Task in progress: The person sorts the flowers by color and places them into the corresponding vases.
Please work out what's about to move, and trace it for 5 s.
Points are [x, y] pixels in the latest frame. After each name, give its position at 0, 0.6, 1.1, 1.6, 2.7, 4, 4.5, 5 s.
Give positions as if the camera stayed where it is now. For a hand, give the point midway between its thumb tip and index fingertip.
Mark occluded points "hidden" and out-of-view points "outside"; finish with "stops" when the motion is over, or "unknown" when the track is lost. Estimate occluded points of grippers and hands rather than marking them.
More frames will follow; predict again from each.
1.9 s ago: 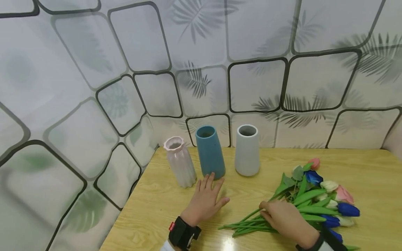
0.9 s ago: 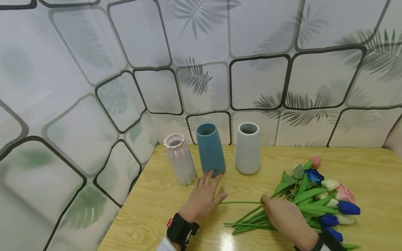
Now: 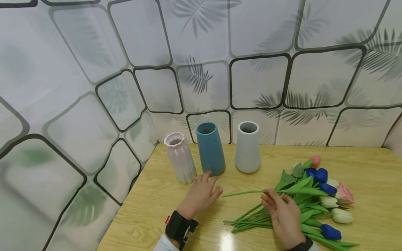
blue tulip: [295, 190] [294, 187] [305, 185] [314, 177] [270, 213] [225, 134] [222, 121] [207, 125]
left hand: [220, 183] [216, 187] [212, 181] [204, 169] [207, 157] stops
right hand: [276, 192] [271, 185] [276, 181] [275, 172] [242, 179] [211, 129] [210, 123] [214, 131]

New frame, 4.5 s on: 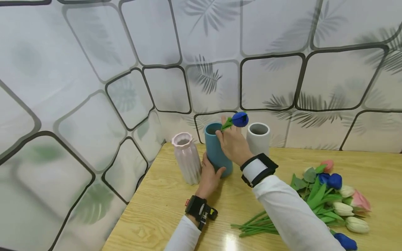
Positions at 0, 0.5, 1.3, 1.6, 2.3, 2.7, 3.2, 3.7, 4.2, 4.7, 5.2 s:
blue tulip: [231, 122] [216, 126] stops
white tulip: [292, 188] [292, 188] [292, 188] [292, 188] [292, 188] [292, 188] [292, 188] [292, 188] [293, 189] [282, 182] [274, 177]
right hand: [219, 124] [222, 132] [229, 142] [230, 147] [239, 160] [249, 174] [263, 183] [267, 211] [265, 209] [256, 191] [264, 180]

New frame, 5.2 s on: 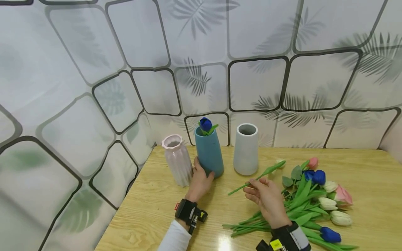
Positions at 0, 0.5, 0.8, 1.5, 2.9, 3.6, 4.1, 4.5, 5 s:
white tulip: [263, 175] [267, 177] [268, 177] [265, 171] [293, 185] [276, 139] [258, 111] [245, 124] [245, 123]
left hand: [204, 164] [204, 165] [208, 174] [232, 164] [241, 158] stops
right hand: [253, 179] [261, 179] [261, 179] [260, 171] [270, 154] [259, 128] [255, 119] [258, 131] [257, 133]

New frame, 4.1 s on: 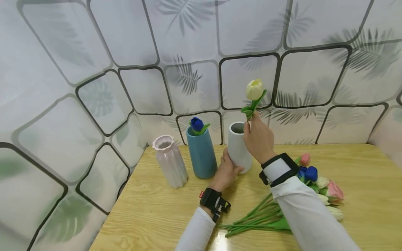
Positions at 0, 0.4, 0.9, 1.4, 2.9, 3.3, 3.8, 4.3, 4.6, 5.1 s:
white tulip: [251, 109] [237, 122] stops
right hand: [248, 117] [250, 129] [250, 131] [251, 136] [253, 195] [258, 207] [257, 207] [260, 210] [257, 208] [258, 206]

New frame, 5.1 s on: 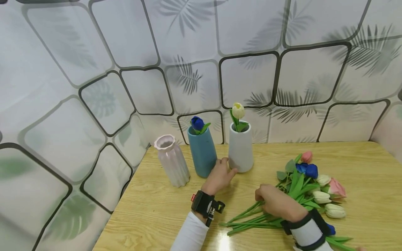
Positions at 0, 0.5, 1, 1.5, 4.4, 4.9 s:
blue rose: [295, 171] [295, 169] [294, 168] [294, 168] [234, 142] [217, 124]
left hand: [232, 162] [231, 163] [231, 163] [230, 163] [199, 156] [199, 156]
right hand: [260, 204] [255, 191] [262, 175] [269, 170] [207, 127] [211, 135]

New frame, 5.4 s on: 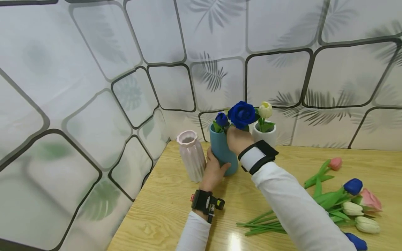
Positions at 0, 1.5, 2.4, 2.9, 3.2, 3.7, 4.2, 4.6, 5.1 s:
blue tulip: [333, 199] [333, 199] [333, 199] [335, 200] [333, 199] [336, 202] [340, 208] stops
left hand: [219, 153] [226, 175] [230, 178] stops

